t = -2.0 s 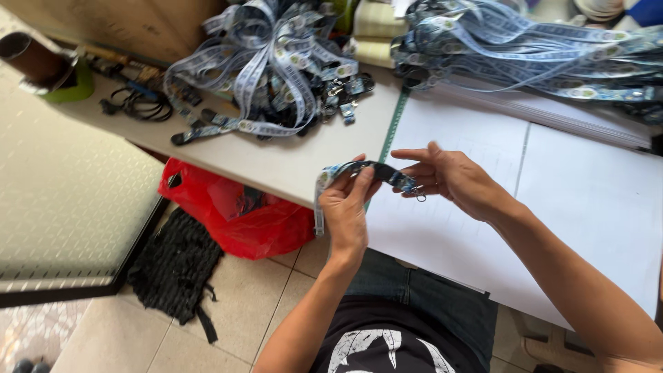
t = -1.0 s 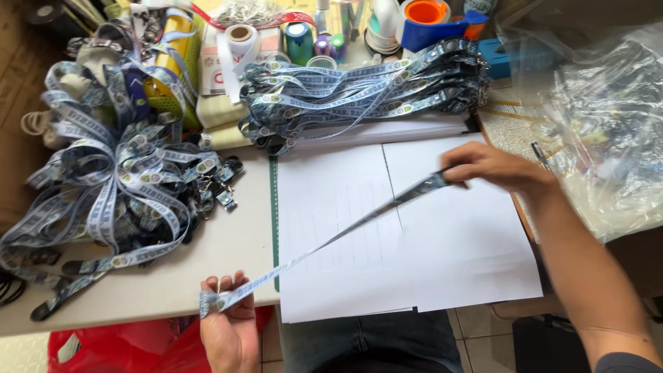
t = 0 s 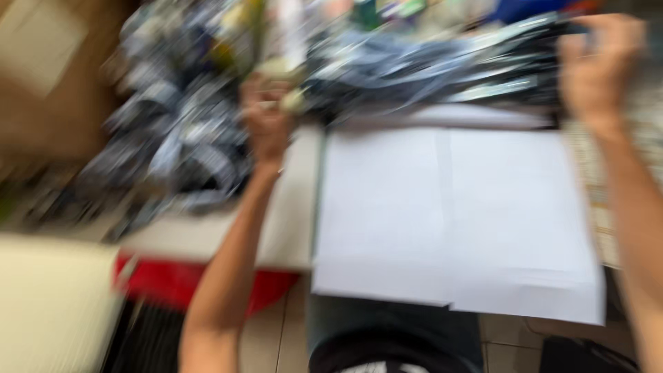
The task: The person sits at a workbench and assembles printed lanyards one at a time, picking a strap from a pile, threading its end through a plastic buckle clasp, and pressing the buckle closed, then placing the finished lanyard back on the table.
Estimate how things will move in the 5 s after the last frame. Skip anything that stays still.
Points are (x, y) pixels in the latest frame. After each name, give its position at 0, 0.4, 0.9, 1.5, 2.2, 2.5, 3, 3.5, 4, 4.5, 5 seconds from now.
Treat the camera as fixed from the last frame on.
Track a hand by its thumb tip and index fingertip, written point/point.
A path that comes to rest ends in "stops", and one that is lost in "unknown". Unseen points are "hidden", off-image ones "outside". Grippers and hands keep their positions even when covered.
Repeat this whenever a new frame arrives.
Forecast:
blue printed lanyard strap: (198, 200) (198, 200) (198, 200) (198, 200) (192, 199) (118, 174) (259, 200) (258, 201) (263, 202) (272, 201) (261, 207)
black buckle clasp with metal hook: hidden hidden (273, 140) (405, 168) (402, 175) (402, 180) (397, 177) (388, 176) (388, 184) (391, 177) (387, 185)
left hand: (280, 90)/(273, 79) (318, 212)/(310, 221) (308, 202)/(301, 213) (162, 208)/(148, 189) (140, 202)/(136, 194) (170, 195)/(182, 187) (353, 166)/(350, 146) (355, 175)/(353, 148) (370, 179)/(369, 155) (367, 175)/(367, 152) (339, 171)/(355, 171)
right hand: (570, 49)/(571, 34) (380, 140)/(375, 135) (269, 156)/(269, 132) (395, 154)/(384, 163) (398, 164)/(383, 168) (397, 166)/(382, 173) (398, 175)/(383, 168) (395, 181)/(386, 171) (396, 187)/(390, 174) (405, 166)/(392, 169) (394, 186)/(389, 184)

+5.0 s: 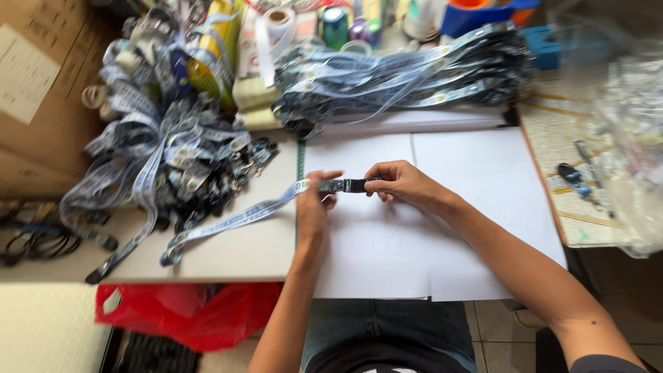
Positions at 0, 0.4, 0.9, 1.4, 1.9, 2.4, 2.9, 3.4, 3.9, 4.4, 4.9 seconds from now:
blue printed lanyard strap: (243, 218) (365, 131) (390, 56) hidden hidden hidden hidden hidden hidden hidden hidden
blue printed lanyard strap: (145, 181) (145, 181) (145, 181) (145, 181) (145, 181) (145, 181) (151, 177) (191, 170) (221, 158) (230, 158) (240, 157)
black buckle clasp with metal hook: (363, 185) (486, 92) (510, 16) hidden hidden hidden hidden hidden hidden hidden hidden
black buckle clasp with metal hook: hidden hidden hidden hidden (267, 140) (323, 151) (383, 162) (355, 179) (357, 185) (357, 193) (354, 194)
left hand: (316, 176)/(331, 175) (265, 152)/(282, 152) (262, 43)/(244, 52) (279, 187)/(277, 186) (286, 204)/(271, 216) (242, 201)/(240, 203) (115, 249)/(107, 245) (248, 188)/(254, 178) (323, 193)/(323, 183) (333, 198)/(332, 187) (315, 192)/(326, 185)
right hand: (369, 186)/(365, 185) (486, 99)/(483, 97) (506, 17)/outside (435, 83)/(431, 80) (275, 151)/(263, 132) (332, 140)/(333, 134) (396, 161)/(387, 150) (355, 191)/(349, 175) (352, 199)/(347, 171) (352, 206)/(345, 179) (349, 206)/(341, 186)

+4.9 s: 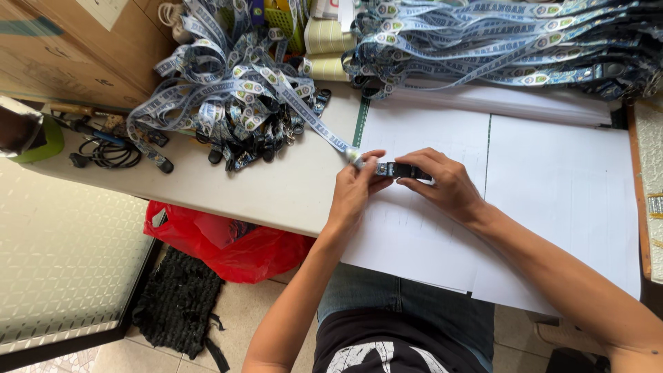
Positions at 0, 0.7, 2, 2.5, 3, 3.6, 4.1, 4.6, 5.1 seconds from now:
blue printed lanyard strap: (300, 109) (391, 152) (497, 18) hidden hidden hidden hidden hidden hidden
blue printed lanyard strap: (145, 112) (145, 112) (145, 112) (145, 112) (145, 112) (145, 112) (145, 112) (167, 103) (294, 125)
black buckle clasp with metal hook: (410, 171) (563, 151) outside hidden hidden hidden hidden hidden hidden
black buckle clasp with metal hook: hidden hidden hidden hidden (310, 107) (316, 115) (372, 144) (450, 158) (446, 154)
left hand: (370, 161)/(381, 155) (266, 145)/(288, 140) (323, 39)/(312, 21) (283, 151)/(280, 157) (250, 136)/(257, 156) (197, 143)/(224, 151) (167, 141)/(145, 142) (161, 139)/(168, 138) (393, 149)/(391, 139)
right hand: (403, 183)/(400, 160) (544, 164)/(550, 143) outside (456, 121)/(453, 117) (323, 117)/(315, 99) (313, 119)/(314, 107) (380, 152)/(377, 140) (460, 147)/(451, 137) (450, 161)/(442, 148)

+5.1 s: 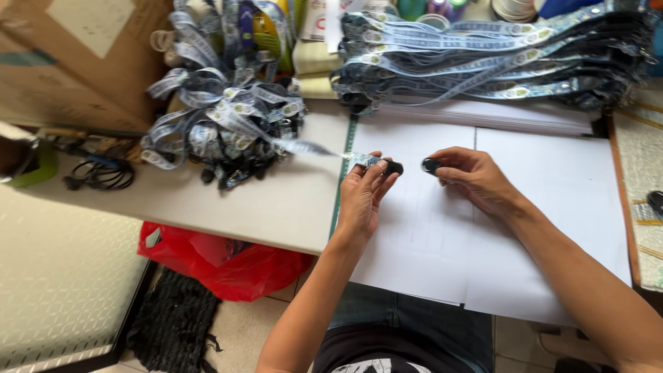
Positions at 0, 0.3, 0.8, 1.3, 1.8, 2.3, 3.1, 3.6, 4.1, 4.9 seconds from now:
blue printed lanyard strap: (285, 143) (298, 148) (302, 148) (276, 160) (404, 122) (475, 34) hidden hidden hidden hidden
black buckle clasp with metal hook: (435, 167) (426, 174) (423, 179) (435, 180) (573, 90) outside hidden hidden hidden hidden
black buckle clasp with blue tab and hook: (656, 202) (656, 202) (656, 202) (656, 202) (656, 202) (656, 202) (656, 202) (656, 202) outside hidden
left hand: (382, 164)/(380, 154) (390, 166)/(387, 159) (403, 168)/(401, 163) (321, 159)/(339, 155) (265, 124)/(284, 120) (321, 23)/(289, 13) (273, 175)/(267, 174) (267, 190)/(262, 189) (266, 187)/(261, 189) (254, 180)/(249, 180)
right hand: (439, 174)/(431, 161) (433, 180)/(423, 169) (431, 185)/(421, 167) (442, 182)/(431, 174) (578, 102)/(568, 90) outside (435, 157)/(430, 152) outside (649, 230)/outside outside

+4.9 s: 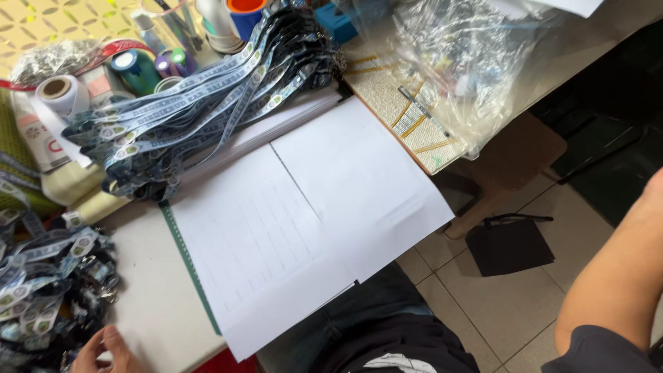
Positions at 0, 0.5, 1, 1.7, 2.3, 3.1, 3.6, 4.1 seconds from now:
black buckle clasp with blue tab and hook: hidden hidden hidden (472, 116) (485, 102) hidden hidden hidden
left hand: (109, 324)/(105, 328) (119, 321)/(113, 317) (119, 333)/(116, 331) (114, 334)/(115, 339) (116, 334)/(115, 339) (113, 316)/(109, 317) (86, 321)/(90, 323) (69, 332)/(76, 335)

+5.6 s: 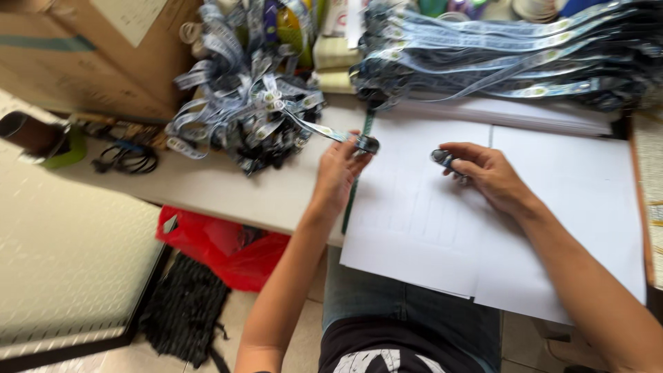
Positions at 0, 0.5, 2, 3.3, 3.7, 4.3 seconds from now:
blue printed lanyard strap: (300, 122) (323, 115) (322, 133) (490, 29) hidden hidden
black buckle clasp with metal hook: (445, 161) (439, 164) (439, 183) hidden hidden hidden
left hand: (352, 139)/(357, 132) (404, 155)/(403, 144) (367, 151)/(383, 156) (330, 14)/outside (253, 128)/(258, 126) (224, 153)/(223, 149)
right hand: (453, 165)/(441, 149) (449, 168)/(438, 156) (436, 185)/(435, 185) outside (511, 63)/(508, 54) (312, 134)/(315, 132)

